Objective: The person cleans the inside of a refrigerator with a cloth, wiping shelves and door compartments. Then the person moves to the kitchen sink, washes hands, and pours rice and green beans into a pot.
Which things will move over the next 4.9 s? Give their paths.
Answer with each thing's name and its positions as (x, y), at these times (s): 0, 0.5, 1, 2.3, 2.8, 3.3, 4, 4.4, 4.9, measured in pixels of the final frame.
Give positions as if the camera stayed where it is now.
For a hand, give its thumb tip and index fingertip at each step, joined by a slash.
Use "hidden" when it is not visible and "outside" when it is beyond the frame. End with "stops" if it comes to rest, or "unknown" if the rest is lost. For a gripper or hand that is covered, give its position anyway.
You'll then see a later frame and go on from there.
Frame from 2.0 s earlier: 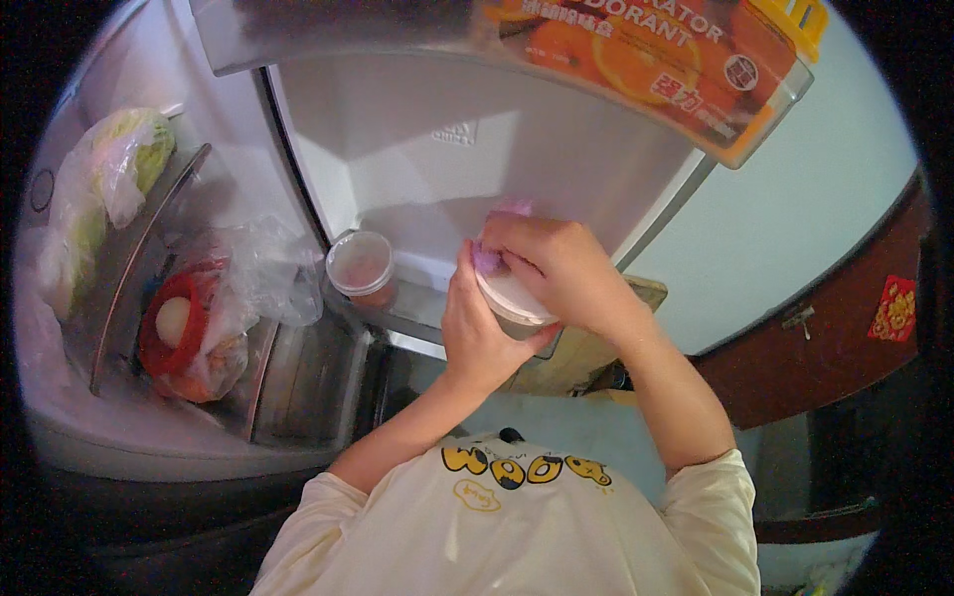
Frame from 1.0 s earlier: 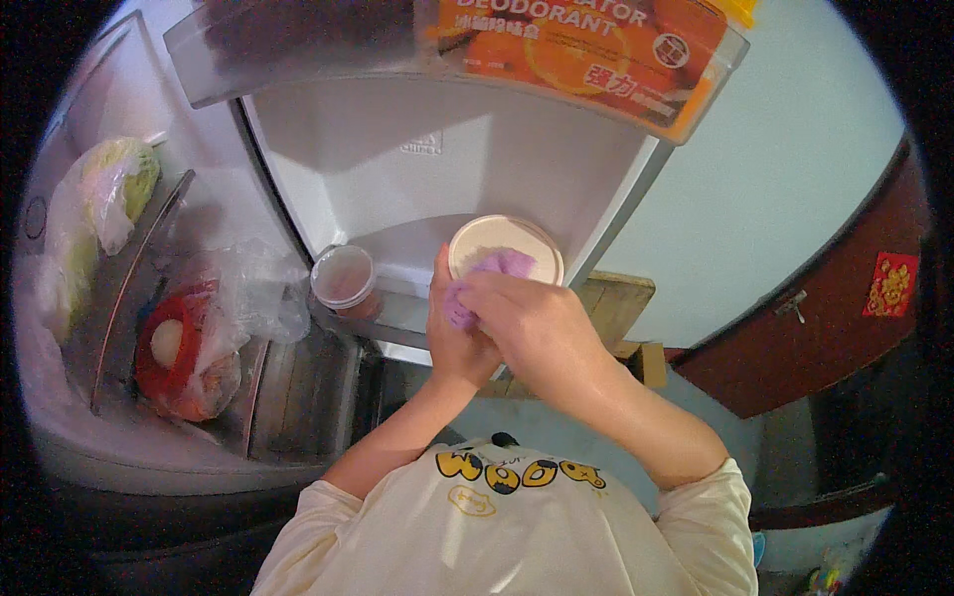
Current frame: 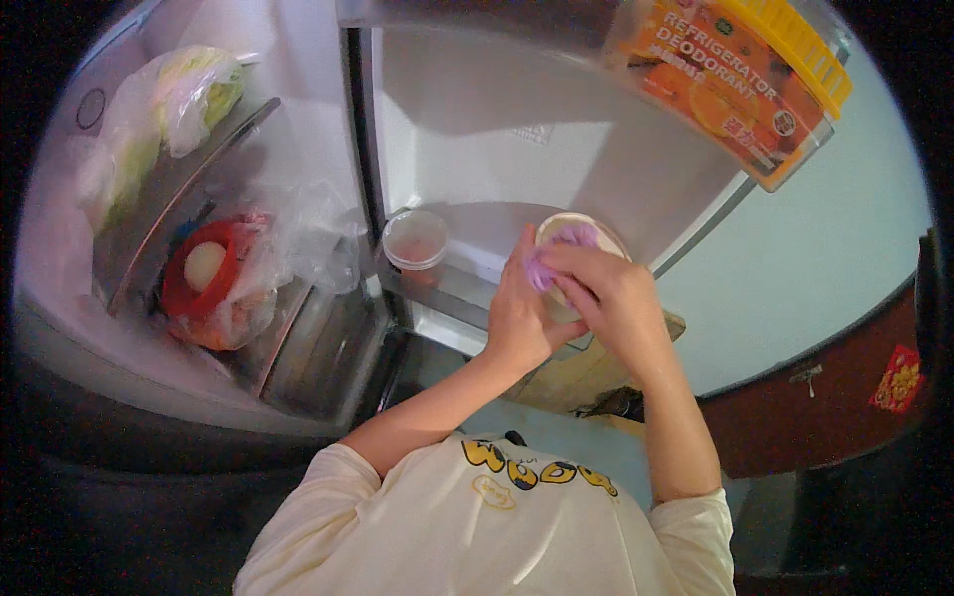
purple cleaning cloth: (552, 253) (647, 322) (629, 289) (544, 327) (337, 295) (252, 355) (216, 340) (231, 347) (328, 255)
tall plastic container with cream lid: (574, 265) (563, 261) (547, 265) (262, 330) (364, 431) (370, 443) stops
left hand: (586, 321)/(528, 228) (583, 285)/(510, 206) (495, 274)/(455, 208) (320, 332)/(209, 327) (410, 454)/(316, 426) (419, 477)/(318, 445) unknown
right hand: (564, 281)/(554, 262) (667, 327)/(665, 308) (651, 292)/(649, 270) (566, 323)/(560, 301) (348, 300)/(333, 280) (270, 365)/(255, 360) (234, 352)/(215, 342) (246, 350)/(229, 349) (327, 249)/(324, 252)

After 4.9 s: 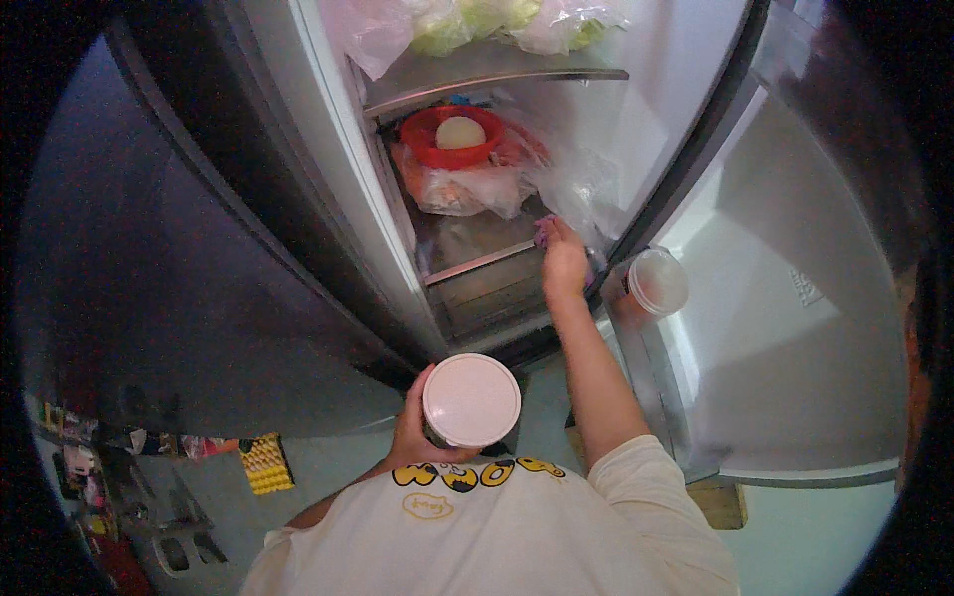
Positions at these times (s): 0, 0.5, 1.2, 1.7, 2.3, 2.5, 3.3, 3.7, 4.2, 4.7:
purple cleaning cloth: (546, 232) (551, 222) (557, 209) (468, 241) (522, 316) (540, 342) (753, 436) (746, 429) (731, 416) (749, 402)
tall plastic container with cream lid: (470, 405) (465, 395) (461, 391) (466, 383) (474, 306) (495, 221) (528, 185) stops
small clear jar with reddish contents: (651, 286) (651, 286) (651, 286) (651, 286) (651, 286) (651, 286) (651, 286) (656, 285) (713, 379) (704, 409)
left hand: (479, 453)/(430, 366) (476, 444)/(426, 360) (471, 441)/(424, 355) (476, 435)/(429, 346) (497, 350)/(424, 269) (525, 241)/(441, 188) (604, 296)/(597, 250) (656, 315)/(658, 240) (697, 438)/(732, 328) (680, 443)/(725, 354)
right hand: (549, 227)/(543, 227) (479, 209)/(485, 203) (564, 213)/(565, 213) (494, 256)/(482, 245) (535, 314)/(529, 299) (558, 349)/(555, 335) (743, 463)/(754, 444) (742, 459)/(754, 440) (692, 444)/(729, 404) (761, 399)/(766, 362)

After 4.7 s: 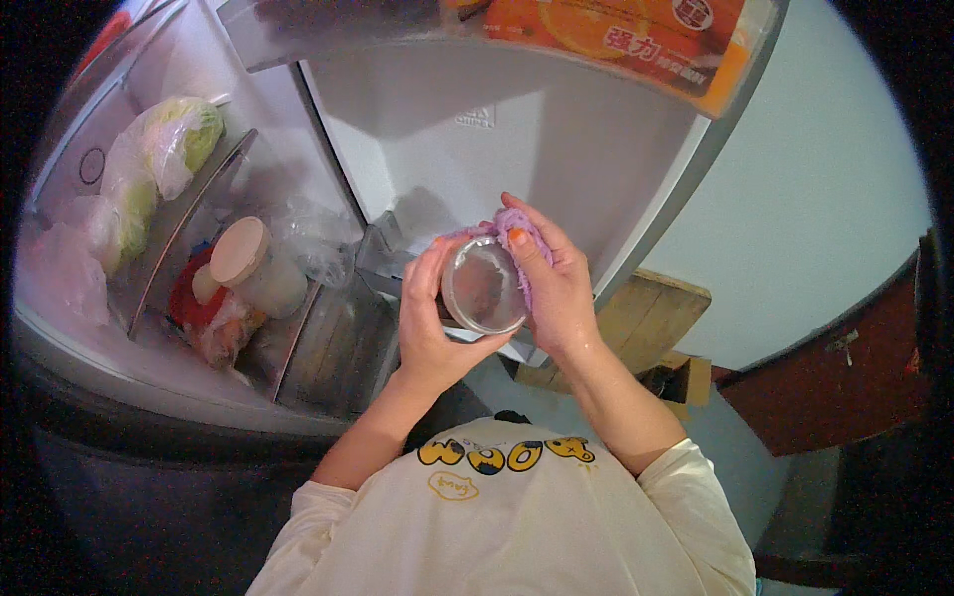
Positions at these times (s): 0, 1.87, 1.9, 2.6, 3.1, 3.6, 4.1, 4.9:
purple cleaning cloth: (519, 241) (529, 248) (528, 247) (522, 271) (551, 299) (534, 321) (556, 338) (553, 369)
small clear jar with reddish contents: (483, 285) (509, 299) (508, 297) (517, 311) (511, 329) (529, 366) (515, 331) (492, 333)
left hand: (506, 322)/(437, 239) (531, 331)/(491, 244) (531, 329)/(491, 242) (541, 330)/(504, 256) (532, 362)/(498, 275) (540, 383)/(527, 313) (549, 370)/(505, 288) (528, 367)/(465, 288)
right hand: (519, 230)/(504, 202) (501, 271)/(503, 220) (502, 262)/(502, 218) (502, 272)/(507, 237) (559, 349)/(500, 265) (533, 334)/(536, 277) (551, 372)/(545, 306) (540, 362)/(538, 298)

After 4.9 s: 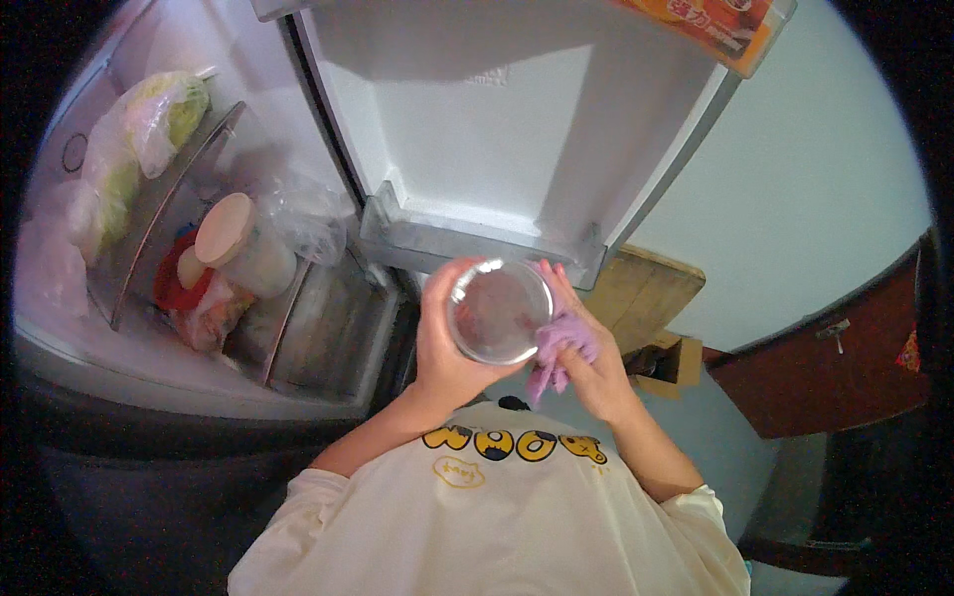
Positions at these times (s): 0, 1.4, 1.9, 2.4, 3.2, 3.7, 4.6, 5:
purple cleaning cloth: (560, 350) (575, 298) (478, 320) (535, 256) (551, 265) (574, 262) (473, 258) (412, 237)
small clear jar with reddish contents: (496, 311) (500, 291) (483, 260) (482, 289) (367, 213) (216, 195) (213, 205) (213, 205)
left hand: (532, 348)/(469, 264) (538, 339)/(476, 244) (418, 254)/(479, 232) (401, 264)/(480, 233) (418, 232)/(322, 188) (252, 183)/(182, 205) (377, 237)/(361, 222) (385, 238)/(369, 221)
right hand: (547, 342)/(544, 276) (559, 294)/(541, 239) (487, 364)/(469, 294) (541, 259)/(515, 205) (560, 255)/(540, 214) (587, 242)/(567, 213) (498, 278)/(489, 271) (414, 224)/(407, 216)

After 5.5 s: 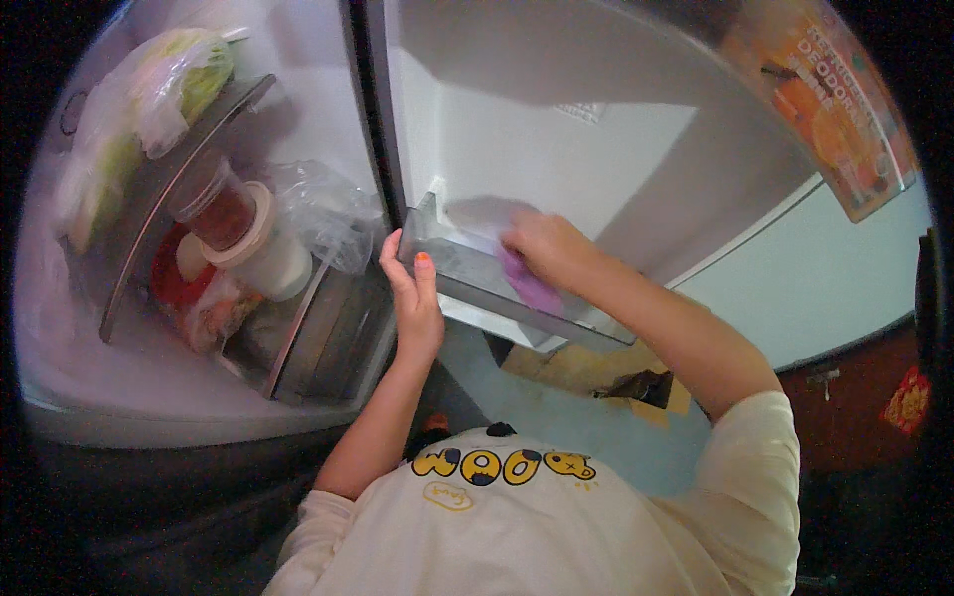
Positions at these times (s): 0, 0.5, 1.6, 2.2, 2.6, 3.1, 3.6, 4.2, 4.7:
purple cleaning cloth: (525, 277) (588, 301) (497, 292) (440, 248) (615, 296) (477, 275) (561, 218) (576, 270) (573, 255)
left hand: (418, 255)/(399, 232) (413, 256)/(394, 233) (380, 258)/(401, 226) (427, 265)/(414, 240) (421, 262)/(414, 239) (407, 260)/(402, 242) (411, 263)/(406, 242) (448, 280)/(405, 243) (443, 273)/(409, 244)
right hand: (523, 257)/(515, 252) (584, 285)/(582, 285) (524, 313)/(504, 295) (437, 253)/(438, 259) (598, 300)/(604, 303) (484, 284)/(478, 283) (572, 231)/(571, 228) (589, 274)/(580, 267) (582, 259)/(586, 256)

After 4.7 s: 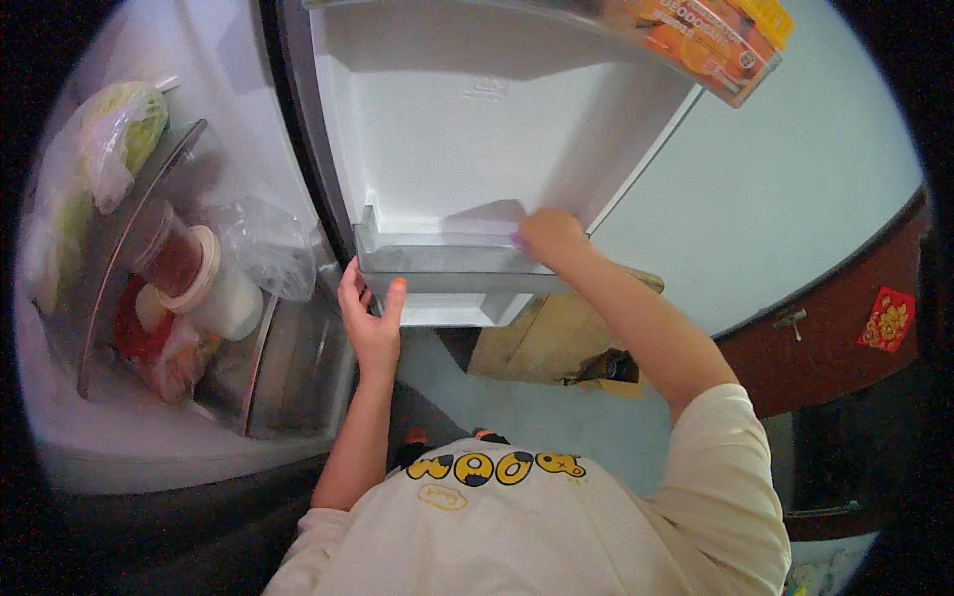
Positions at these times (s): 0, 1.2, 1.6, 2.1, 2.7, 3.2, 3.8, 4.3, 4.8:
purple cleaning cloth: (519, 240) hidden (480, 235) (479, 234) (521, 238) (393, 239) (562, 227) (620, 246) (545, 340)
left hand: (396, 280)/(358, 258) (373, 267)/(364, 258) (367, 271)/(358, 261) (381, 266)/(370, 256) (381, 268)/(369, 255) (369, 269)/(363, 262) (363, 263)/(357, 256) (349, 266)/(348, 255) (338, 270)/(337, 255)
right hand: (528, 242)/(532, 239) (456, 237)/(460, 236) (489, 247)/(488, 246) (501, 241)/(490, 235) (533, 238)/(513, 232) (398, 245)/(391, 241) (565, 247)/(571, 236) (648, 271)/(656, 246) (558, 364)/(550, 353)

